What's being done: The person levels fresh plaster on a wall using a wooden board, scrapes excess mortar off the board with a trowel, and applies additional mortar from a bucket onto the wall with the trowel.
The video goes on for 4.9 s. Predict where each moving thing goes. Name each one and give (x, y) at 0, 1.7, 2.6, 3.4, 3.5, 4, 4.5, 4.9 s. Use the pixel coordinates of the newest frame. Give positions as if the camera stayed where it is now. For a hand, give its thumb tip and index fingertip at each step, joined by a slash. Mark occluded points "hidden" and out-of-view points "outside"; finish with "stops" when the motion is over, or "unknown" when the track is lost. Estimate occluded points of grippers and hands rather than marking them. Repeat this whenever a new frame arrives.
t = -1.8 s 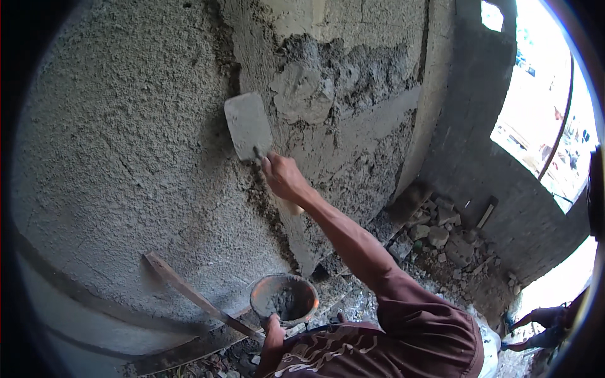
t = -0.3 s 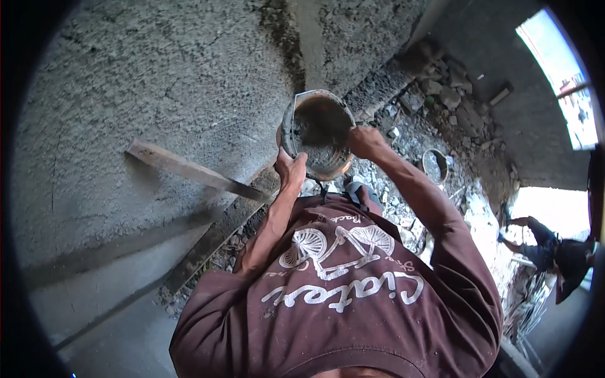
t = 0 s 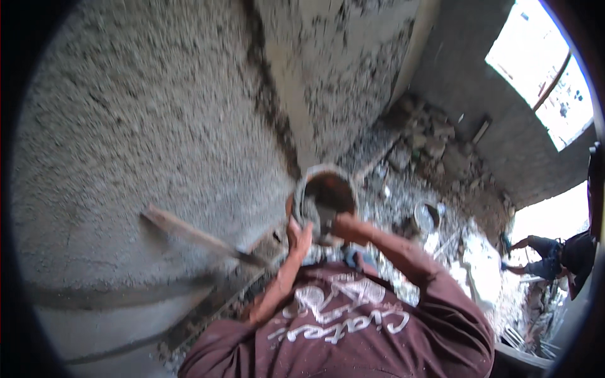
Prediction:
metal trowel with wooden handle: (320, 217) (276, 71) (346, 5) (298, 32) (299, 51) (327, 43) (293, 146) (339, 62)
orange mortar bucket: (324, 203) (275, 259) (294, 248) (287, 241) (285, 238) (274, 250) (286, 227) (299, 220)
left hand: (312, 222)/(292, 205) (285, 283)/(274, 277) (308, 276)/(298, 273) (298, 271)/(287, 266) (295, 270)/(285, 265) (284, 280)/(274, 274) (283, 246)/(275, 244) (294, 244)/(285, 242)
right hand: (340, 230)/(344, 229) (290, 93)/(288, 98) (360, 25)/(355, 29) (311, 54)/(308, 66) (316, 73)/(315, 80) (320, 60)/(309, 72) (318, 158)/(321, 162) (341, 95)/(345, 99)

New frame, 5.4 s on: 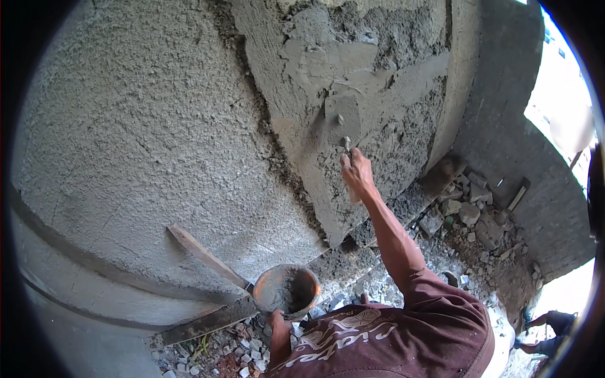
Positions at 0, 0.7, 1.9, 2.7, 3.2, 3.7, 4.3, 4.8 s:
metal trowel with wooden handle: (343, 127) (295, 142) (378, 234) (325, 264) (507, 176) (274, 84) (328, 247) (362, 243)
orange mortar bucket: (286, 292) (278, 288) (368, 252) (329, 256) (315, 244) (290, 273) (322, 243) (369, 230)
left hand: (281, 310)/(278, 309) (274, 304)/(271, 305) (346, 260)/(343, 241) (304, 265)/(306, 252) (292, 259)/(288, 246) (281, 294)/(278, 286) (304, 259)/(289, 239) (347, 246)/(342, 229)
right hand: (341, 155)/(346, 157) (307, 159)/(308, 170) (382, 258)/(387, 256) (329, 288)/(328, 293) (461, 200)/(463, 195) (295, 116)/(300, 119) (335, 262)/(340, 260) (366, 255)/(370, 258)

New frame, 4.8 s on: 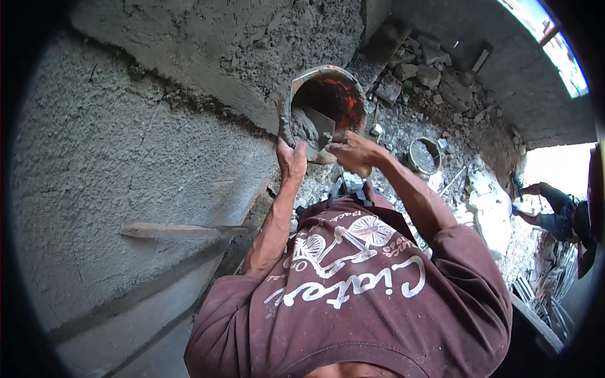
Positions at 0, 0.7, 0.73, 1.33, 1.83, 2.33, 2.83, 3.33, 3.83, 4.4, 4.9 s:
metal trowel with wooden handle: (320, 131) outside outside (204, 35) (268, 176) (288, 133) (280, 136) outside outside outside outside
orange mortar bucket: (323, 113) (315, 112) (310, 115) (272, 177) (271, 157) (273, 149) (295, 122) (293, 126) (266, 188) (259, 191) (255, 182)
left hand: (303, 140)/(292, 123) (299, 138)/(294, 131) (296, 141)/(291, 134) (270, 208)/(262, 201) (259, 178)/(236, 163) (257, 169)/(238, 148) (276, 148)/(269, 137) (278, 155)/(268, 144) (278, 209)/(264, 204) (280, 216)/(263, 211) (271, 205)/(258, 199)
right hand: (329, 144)/(336, 146) (435, 19)/(428, 17) (443, 9)/(440, 8) (211, 75)/(217, 67) (281, 172)/(285, 170) (302, 146)/(308, 149) (309, 152)/(297, 160) (448, 2)/(449, 1) outside outside outside

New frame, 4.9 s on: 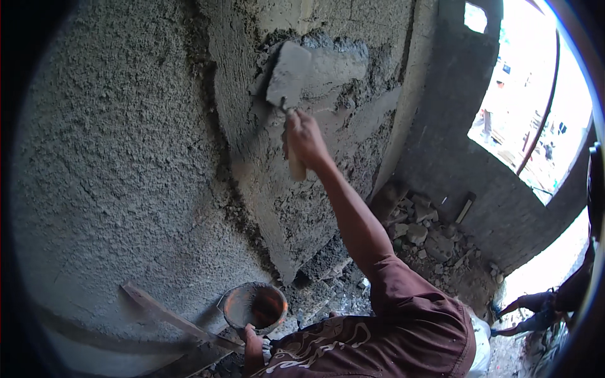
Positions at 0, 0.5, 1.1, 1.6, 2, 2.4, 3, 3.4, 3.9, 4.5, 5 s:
metal trowel with wooden handle: (288, 81) (330, 107) (308, 125) (312, 218) (331, 252) (323, 250) (305, 267) (362, 212) (364, 114) (355, 93) (335, 109)
orange mortar bucket: (254, 308) (248, 310) (264, 312) (266, 302) (311, 260) (321, 262) (314, 255) (306, 261) (272, 292) (270, 304) (275, 295)
left hand: (265, 332)/(253, 323) (259, 336)/(246, 326) (276, 336)/(262, 328) (266, 325)/(258, 322) (297, 282)/(285, 273) (304, 277)/(295, 265) (291, 277)/(289, 270) (285, 282)/(284, 273) (266, 313)/(263, 307) (279, 334)/(269, 328) (267, 316)/(266, 315)
right hand: (291, 112)/(287, 125) (332, 130)/(334, 136) (302, 151)/(295, 161) (327, 233)/(331, 231) (354, 262)/(352, 254) (340, 263)/(342, 258) (323, 281)/(311, 284) (371, 255)/(360, 243) (355, 148)/(360, 141) (347, 108)/(337, 114) (345, 137)/(347, 140)

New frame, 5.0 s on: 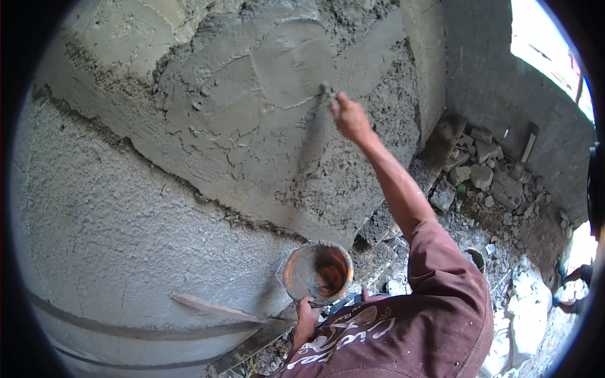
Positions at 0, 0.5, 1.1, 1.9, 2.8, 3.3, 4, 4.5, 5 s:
metal trowel with wooden handle: (310, 72) (287, 113) (286, 71) (242, 233) (335, 242) (370, 238) (410, 178) (402, 185) (367, 213)
orange mortar bucket: (318, 273) (316, 277) (305, 292) (307, 276) (319, 260) (386, 224) (410, 174) (404, 200) (361, 212)
left hand: (309, 296)/(310, 294) (312, 307)/(308, 304) (312, 318)/(304, 315) (301, 293)/(298, 288) (305, 277)/(293, 260) (358, 250)/(355, 236) (385, 199)/(384, 194) (383, 225)/(377, 210) (341, 230)/(338, 213)
right hand: (335, 100)/(341, 101) (276, 152)/(277, 159) (281, 94)/(278, 108) (275, 253)/(287, 250) (348, 252)/(354, 246) (381, 246)/(378, 254) (423, 203)/(416, 210) (410, 210)/(414, 204) (383, 222)/(390, 216)

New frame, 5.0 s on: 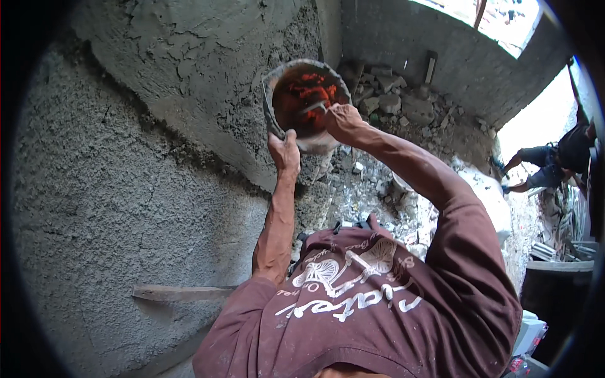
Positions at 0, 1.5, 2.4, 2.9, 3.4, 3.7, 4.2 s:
metal trowel with wooden handle: (310, 112) outside (372, 105) (429, 259) (433, 247) (448, 192) (434, 195)
orange mortar bucket: (306, 106) (301, 165) (271, 261) (297, 225) (424, 151) (446, 138) (466, 135)
left hand: (293, 128)/(283, 118) (295, 173)/(290, 174) (289, 258)/(280, 260) (289, 234)/(287, 235) (409, 147)/(397, 134) (396, 166)/(387, 159) (306, 226)/(300, 230)
right hand: (328, 113)/(331, 109) outside (365, 123)/(367, 124) (413, 276)/(416, 271) (418, 247)/(415, 248) (440, 200)/(439, 204) (430, 201)/(428, 203)

